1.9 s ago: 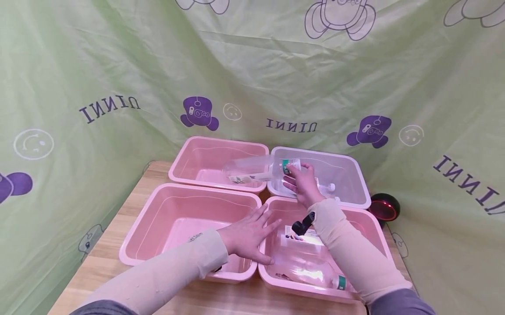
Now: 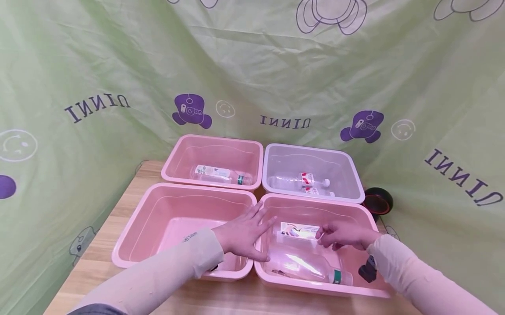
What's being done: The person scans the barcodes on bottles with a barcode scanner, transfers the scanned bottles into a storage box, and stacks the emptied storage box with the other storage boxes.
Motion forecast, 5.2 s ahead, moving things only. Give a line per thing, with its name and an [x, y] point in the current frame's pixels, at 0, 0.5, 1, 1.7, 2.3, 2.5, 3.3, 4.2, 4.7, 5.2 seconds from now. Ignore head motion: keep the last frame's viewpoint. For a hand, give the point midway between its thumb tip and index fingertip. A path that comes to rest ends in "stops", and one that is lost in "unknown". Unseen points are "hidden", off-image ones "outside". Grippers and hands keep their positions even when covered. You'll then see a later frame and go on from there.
clear bottle with green neck and red-patterned label: [308, 268] [305, 267] [310, 261] [290, 241] [286, 238] [290, 235] [335, 205] [389, 188] [405, 187] [421, 187]
right hand: [320, 243] [319, 270] [322, 257] [301, 222] [293, 223] [300, 220] [361, 188] [425, 177] unknown

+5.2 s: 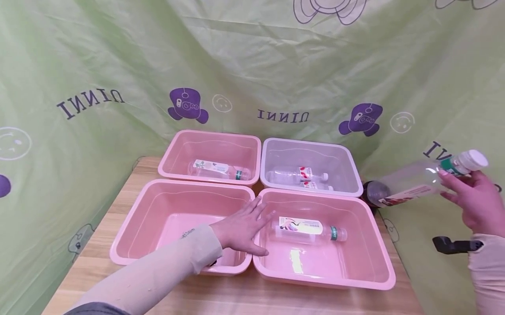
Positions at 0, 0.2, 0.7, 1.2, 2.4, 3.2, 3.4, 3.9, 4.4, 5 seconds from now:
clear bottle with green neck and red-patterned label: [420, 181] [413, 188] [403, 193] [399, 192] [301, 153] [257, 164] [249, 166] [230, 172] hidden hidden
right hand: [447, 171] [438, 176] [421, 183] [413, 181] [328, 144] [281, 159] [279, 158] [269, 169] [286, 180] [314, 206]

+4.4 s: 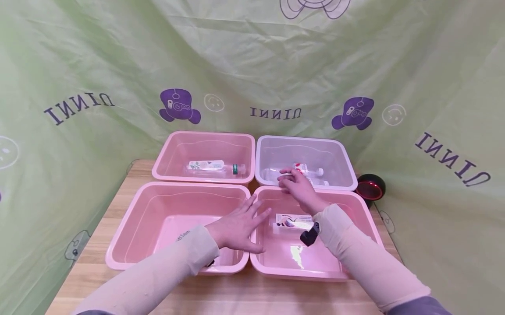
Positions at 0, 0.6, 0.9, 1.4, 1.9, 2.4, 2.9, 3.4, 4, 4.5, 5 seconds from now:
clear bottle with green neck and purple-patterned label: [302, 225] [302, 225] [302, 225] [304, 225] [303, 229] [298, 221] [291, 219] [292, 219] [289, 218] [301, 214] [323, 205]
right hand: [280, 177] [309, 202] [314, 213] [319, 228] [329, 237] [322, 219] [309, 205] [305, 194] [300, 201] [320, 197] [347, 191]

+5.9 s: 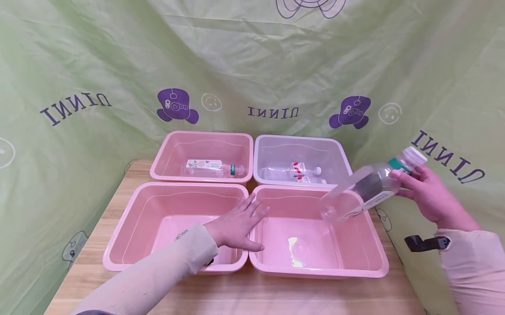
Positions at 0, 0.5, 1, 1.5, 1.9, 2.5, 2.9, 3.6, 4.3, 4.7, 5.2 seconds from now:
clear bottle with green neck and purple-patterned label: hidden hidden [417, 171] [403, 176] [391, 183] [387, 186] [394, 174] [397, 150] [359, 145] [334, 143] [295, 142]

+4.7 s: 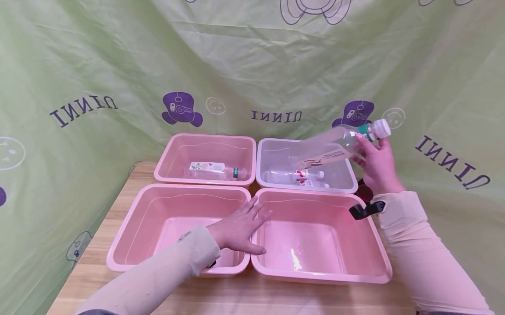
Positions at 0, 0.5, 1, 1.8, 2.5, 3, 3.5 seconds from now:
clear bottle with green neck and purple-patterned label: [336, 147] [298, 146] [276, 151] [244, 167] [212, 177] stops
left hand: [269, 232] [269, 232] [269, 232] [268, 233] [268, 233] [269, 206] [266, 207]
right hand: [365, 130] [329, 131] [303, 137] [269, 162] [280, 178] [310, 202] [367, 219]

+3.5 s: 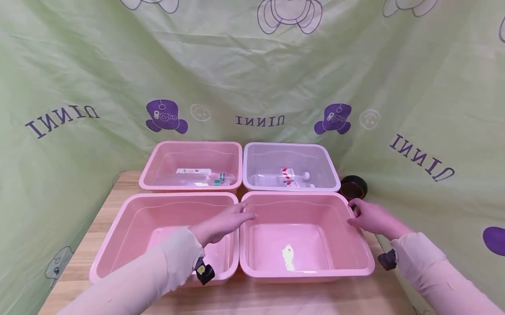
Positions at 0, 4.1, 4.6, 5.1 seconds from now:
pink plastic storage box: [304, 235] [176, 229] [183, 231] [183, 230]
right hand: [350, 215] [244, 216] [247, 217] [247, 218]

